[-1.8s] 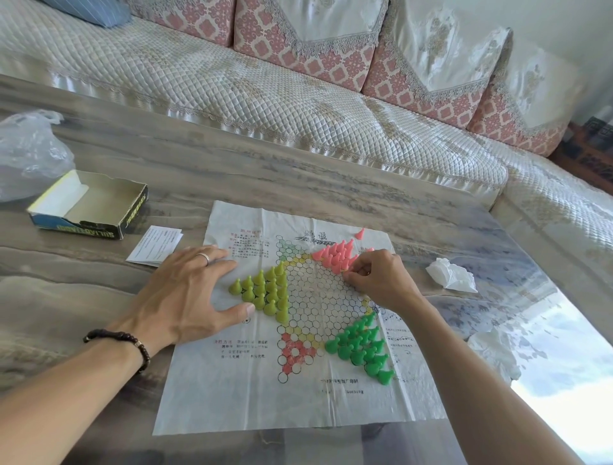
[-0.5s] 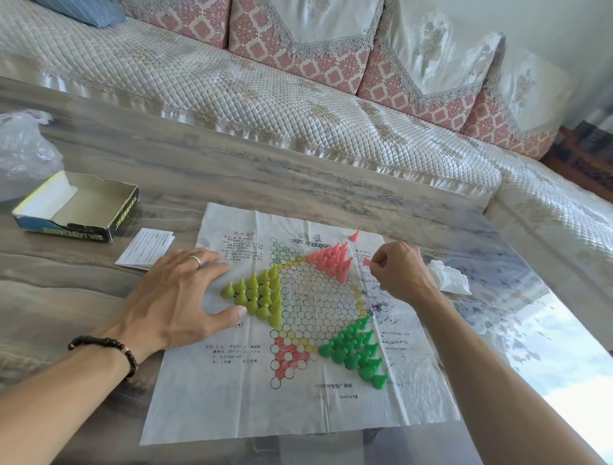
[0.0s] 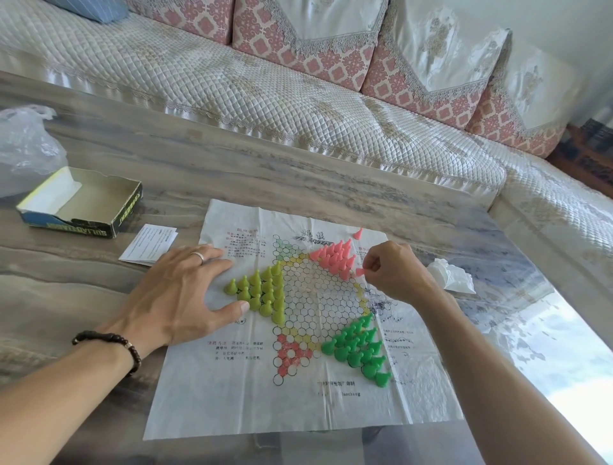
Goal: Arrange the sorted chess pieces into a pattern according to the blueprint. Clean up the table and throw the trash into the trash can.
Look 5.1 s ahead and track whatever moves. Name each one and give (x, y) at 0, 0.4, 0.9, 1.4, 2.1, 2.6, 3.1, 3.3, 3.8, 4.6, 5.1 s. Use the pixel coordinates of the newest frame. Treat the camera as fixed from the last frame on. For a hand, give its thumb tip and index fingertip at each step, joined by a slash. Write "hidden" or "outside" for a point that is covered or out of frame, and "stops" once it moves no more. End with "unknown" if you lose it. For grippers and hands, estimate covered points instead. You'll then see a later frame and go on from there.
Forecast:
pink cone game piece: (357, 235) (357, 235) (357, 235) (357, 235) (356, 237) (359, 281) stops
folded white paper leaflet: (149, 244) (149, 244) (149, 244) (149, 244) (149, 244) (149, 244) (149, 244) (149, 244) (149, 244) (145, 245) (124, 275)
left hand: (247, 304)/(229, 266) (245, 305)/(228, 268) (245, 305)/(229, 269) (246, 306)/(229, 268) (246, 306)/(229, 266) (248, 313)/(229, 267) (249, 308)/(229, 264) (248, 305)/(226, 268) (239, 286)/(227, 253) (140, 283)/(159, 261) (110, 296)/(74, 283)
right hand: (375, 269)/(370, 276) (360, 276)/(364, 276) (356, 273)/(358, 275) (364, 241)/(371, 231) (361, 236)/(358, 238) (360, 279)/(361, 279) (358, 283)/(357, 281) (356, 283)/(356, 282) (363, 268)/(369, 252) (166, 284)/(171, 288) (140, 296)/(141, 301)

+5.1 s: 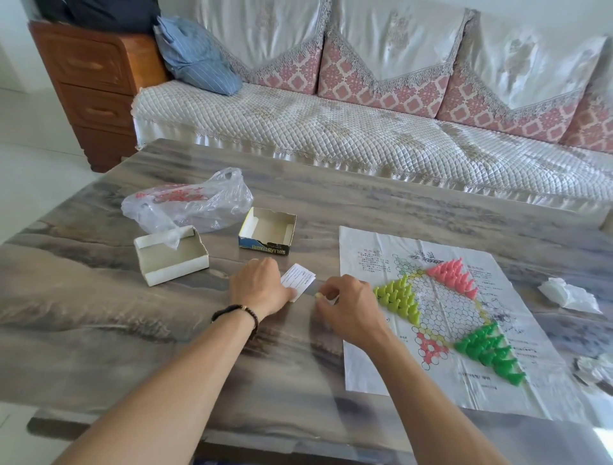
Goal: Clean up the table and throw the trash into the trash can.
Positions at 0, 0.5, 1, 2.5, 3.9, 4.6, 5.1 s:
folded white paper leaflet: (297, 281) (253, 272) (186, 265) hidden hidden hidden hidden
yellow printed box lid: (267, 231) (267, 231) (267, 231) (242, 247) (249, 271) (243, 274) (141, 269)
white cardboard box tray: (171, 256) (171, 256) (193, 276) (222, 278) (247, 295) hidden hidden
left hand: (296, 294)/(273, 284) (250, 275)/(253, 263) (163, 280)/(170, 273) (220, 214)/(222, 234) (245, 231)/(231, 251) (245, 261)/(223, 259) (158, 299)/(139, 252)
right hand: (323, 294)/(321, 298) (266, 262)/(259, 265) (198, 258)/(197, 260) (249, 215)/(247, 235) (262, 221)/(270, 249) (260, 261)/(271, 268) (162, 267)/(175, 267)

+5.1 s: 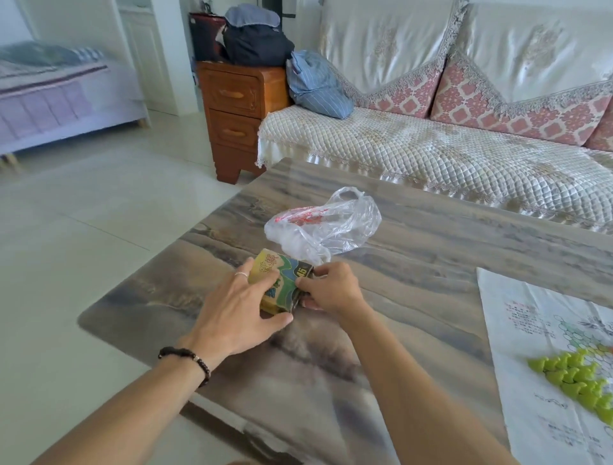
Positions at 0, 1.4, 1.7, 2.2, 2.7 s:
yellow printed box lid: (280, 280) (254, 213) (254, 213) hidden hidden
clear plastic bag with red print: (324, 225) (355, 231) (404, 226) outside outside
left hand: (296, 314)/(280, 264) (363, 248)/(351, 207) (393, 245)/(401, 245) outside outside
right hand: (295, 281)/(304, 283) (365, 242)/(363, 229) (405, 251)/(397, 215) outside outside

